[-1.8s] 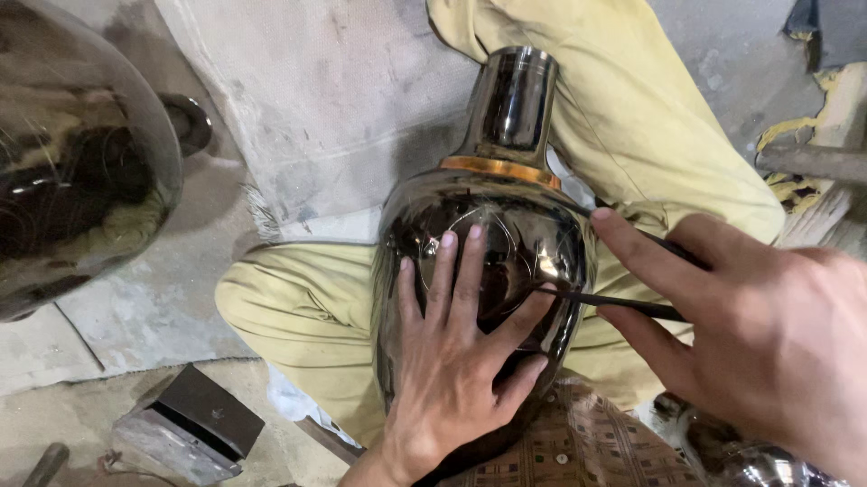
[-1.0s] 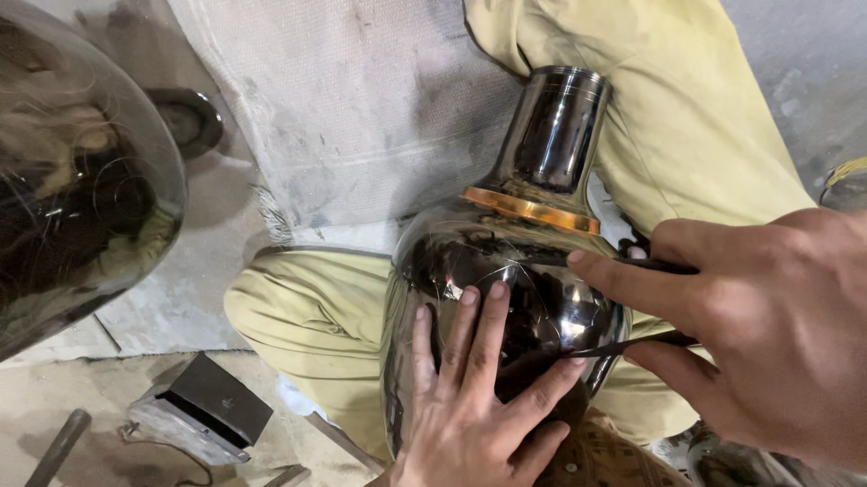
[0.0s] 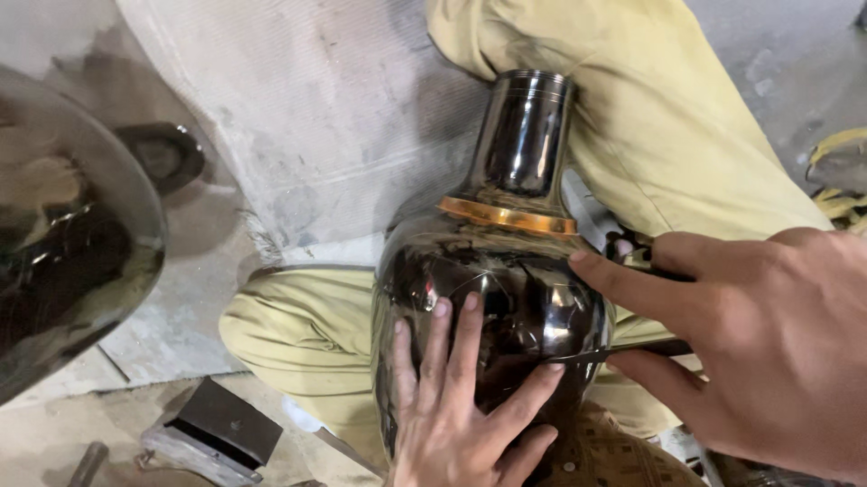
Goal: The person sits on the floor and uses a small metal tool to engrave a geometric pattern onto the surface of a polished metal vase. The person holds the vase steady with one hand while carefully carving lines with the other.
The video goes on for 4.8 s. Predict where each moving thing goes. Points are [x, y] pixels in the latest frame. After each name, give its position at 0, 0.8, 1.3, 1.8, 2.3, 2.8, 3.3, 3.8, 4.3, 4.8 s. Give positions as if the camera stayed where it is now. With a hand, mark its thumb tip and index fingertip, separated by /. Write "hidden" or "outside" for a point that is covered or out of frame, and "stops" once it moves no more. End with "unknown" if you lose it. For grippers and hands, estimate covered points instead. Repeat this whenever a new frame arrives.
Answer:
dark polished metal vase with copper neck band: [496, 314] [493, 311] [488, 314] [479, 352] [472, 361] [469, 361] [482, 324] [491, 308] stops
black metal divider compass: [664, 311] [663, 392] [667, 393] [517, 385] [564, 365] [550, 351] [630, 293] [633, 297] [654, 348] [652, 379]
left hand: [551, 433]/[556, 366] [543, 435]/[535, 364] [537, 432]/[529, 362] [543, 382]/[517, 305] [537, 372]/[540, 362] [527, 375]/[526, 326] [546, 406]/[529, 345] [552, 406]/[548, 355] [548, 408]/[543, 366] [534, 408]/[539, 363]
right hand: [623, 367]/[586, 260] [617, 430]/[630, 317] [612, 431]/[633, 321] [551, 376]/[542, 351] [550, 478]/[472, 378] [612, 374]/[519, 350] [613, 344]/[549, 255] [611, 352]/[551, 265] [628, 401]/[602, 294] [608, 423]/[621, 318]

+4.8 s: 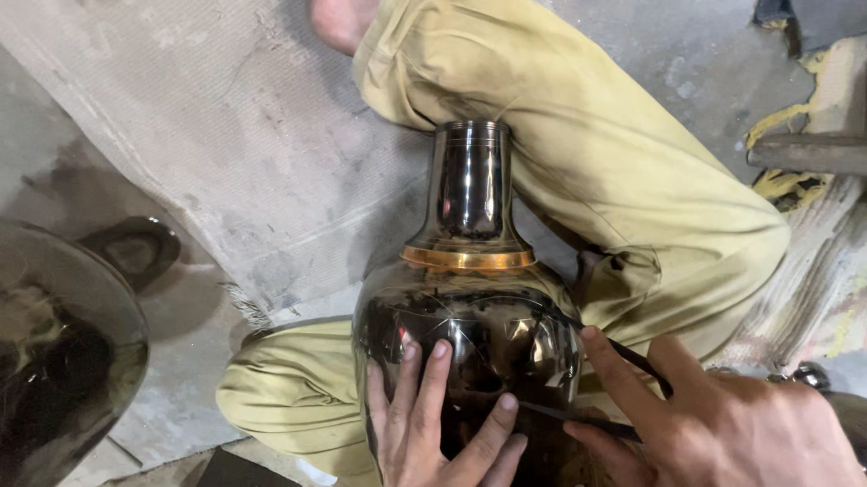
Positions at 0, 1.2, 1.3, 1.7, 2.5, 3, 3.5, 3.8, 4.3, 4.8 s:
dark polished metal vase with copper neck band: [467, 345] [457, 348] [457, 349] [465, 351] [454, 374] [447, 430] [451, 401] stops
black metal divider compass: [630, 395] [575, 338] [587, 341] [625, 378] [613, 383] [559, 412] [533, 413] [530, 422] [537, 409] [540, 422]
left hand: [521, 440]/[514, 397] [526, 438]/[515, 392] [524, 437]/[515, 393] [523, 443]/[516, 398] [505, 434]/[497, 396] [397, 457]/[371, 383] [418, 410]/[396, 364] stops
right hand: [593, 446]/[593, 336] [563, 396]/[524, 303] [564, 400]/[535, 301] [583, 433]/[598, 325] [556, 417]/[570, 311] [587, 441]/[498, 392] [508, 459]/[499, 384] [495, 456]/[516, 413] [519, 448]/[533, 394] [513, 479]/[531, 400]

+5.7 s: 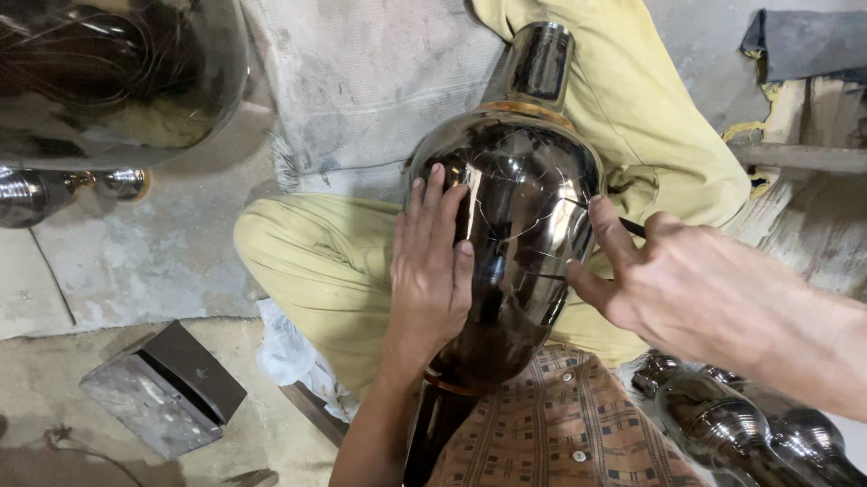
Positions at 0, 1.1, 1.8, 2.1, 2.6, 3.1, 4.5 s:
dark polished metal vase with copper neck band: [501, 233] [508, 222] [510, 228] [510, 230] [508, 232] [512, 246] [527, 239]
black metal divider compass: [620, 250] [625, 249] [615, 248] [619, 244] [620, 244] [646, 250] [693, 241]
left hand: [462, 237]/[459, 185] [456, 237]/[445, 183] [454, 236]/[440, 184] [453, 237]/[441, 185] [452, 240]/[439, 185] [457, 246]/[434, 187] [493, 247]/[460, 207]
right hand: [643, 262]/[575, 250] [601, 279]/[582, 209] [626, 267]/[579, 214] [612, 274]/[569, 208] [614, 261]/[568, 205] [620, 282]/[588, 192] [651, 256]/[695, 186]

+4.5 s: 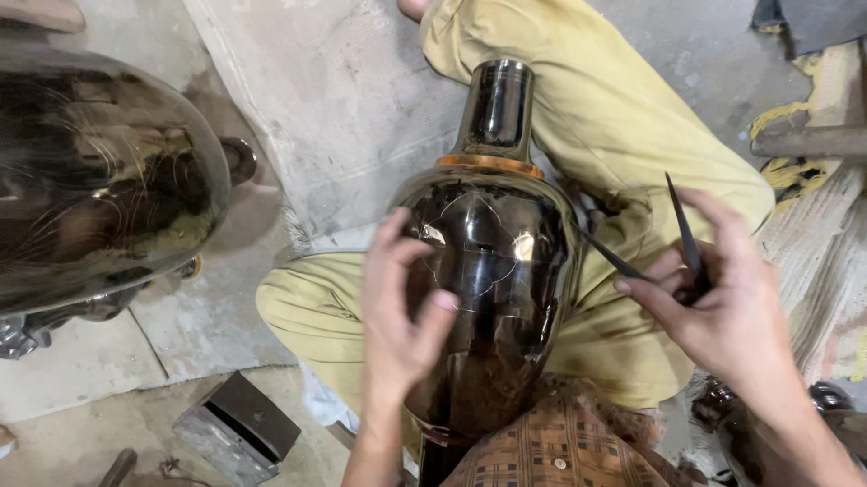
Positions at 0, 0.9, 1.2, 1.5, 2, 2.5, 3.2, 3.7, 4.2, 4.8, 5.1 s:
dark polished metal vase with copper neck band: [485, 281] [471, 261] [471, 261] [469, 260] [468, 259] [469, 259] [475, 251] [479, 248] [479, 249] [465, 237] [467, 247]
black metal divider compass: [671, 264] [617, 264] [617, 265] [617, 268] [614, 268] [609, 263] [597, 210] [589, 202] [596, 206] [520, 234] [526, 248]
left hand: [444, 297]/[423, 255] [532, 325]/[536, 250] [533, 321]/[535, 251] [533, 322]/[535, 251] [532, 321]/[537, 251] [532, 322]/[534, 251] [541, 327]/[534, 257] [548, 331]/[542, 259] [547, 334]/[540, 261] [512, 258]/[503, 229] [523, 269]/[491, 261]
right hand: [626, 283]/[669, 203] [600, 299]/[595, 216] [600, 299]/[596, 220] [599, 300]/[597, 227] [592, 298]/[593, 223] [583, 293]/[587, 219] [582, 252]/[546, 200] [588, 245]/[543, 203] [590, 251]/[555, 201] [555, 253]/[515, 224] [550, 265]/[523, 241]

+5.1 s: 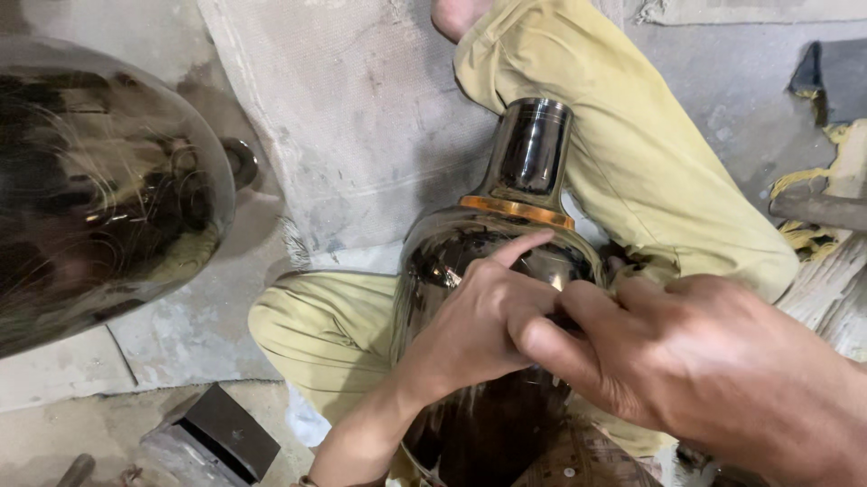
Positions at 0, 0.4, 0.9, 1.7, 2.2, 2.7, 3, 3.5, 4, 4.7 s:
dark polished metal vase with copper neck band: [501, 311] [500, 323] [497, 318] [496, 292] [501, 292] [507, 287] [515, 285] [522, 287] [506, 306] [481, 336]
black metal divider compass: [569, 322] [634, 327] [589, 319] [620, 262] [645, 276] [663, 315] [661, 328] [652, 331] [657, 324] [589, 352]
left hand: [563, 346]/[529, 333] [594, 345]/[584, 326] [563, 342]/[556, 279] [555, 364]/[463, 239] [554, 365]/[553, 289] [548, 363]/[566, 313] [549, 362]/[568, 314] [550, 364]/[569, 317] [544, 363]/[548, 299] [451, 312]/[457, 260]
right hand: [593, 344]/[566, 315] [561, 404]/[493, 231] [645, 342]/[559, 324] [623, 316]/[545, 237] [625, 325]/[601, 240] [619, 347]/[627, 266] [619, 357]/[630, 280] [621, 362]/[632, 283] [611, 353]/[630, 262] [591, 381]/[555, 344]

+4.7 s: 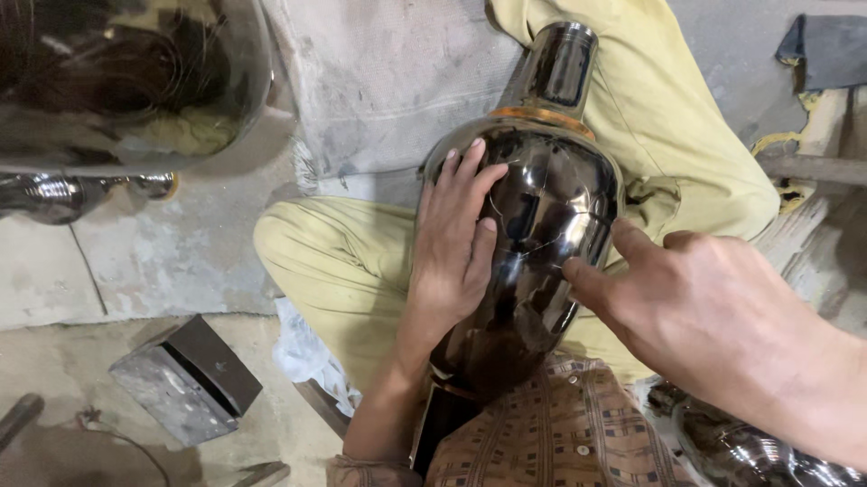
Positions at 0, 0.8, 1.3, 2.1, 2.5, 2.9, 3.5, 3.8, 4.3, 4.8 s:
dark polished metal vase with copper neck band: [518, 241] [516, 245] [515, 243] [518, 237] [518, 238] [516, 235] [521, 237] [521, 238] [529, 247] [504, 259]
black metal divider compass: [620, 260] [608, 253] [630, 271] [632, 273] [616, 261] [624, 278] [642, 264] [641, 261] [656, 273] [614, 248]
left hand: [491, 213]/[496, 167] [493, 216]/[499, 167] [490, 213]/[499, 165] [485, 208]/[496, 161] [472, 215]/[491, 158] [473, 215]/[491, 157] [471, 214]/[486, 163] [470, 214]/[485, 162] [476, 217]/[482, 165] [418, 175]/[426, 151]
right hand: [625, 282]/[583, 260] [599, 287]/[568, 256] [633, 294]/[598, 263] [645, 303]/[594, 274] [608, 314]/[600, 249] [603, 319]/[614, 233] [634, 298]/[608, 226] [633, 290]/[607, 225] [639, 298]/[602, 221] [626, 228]/[615, 212]

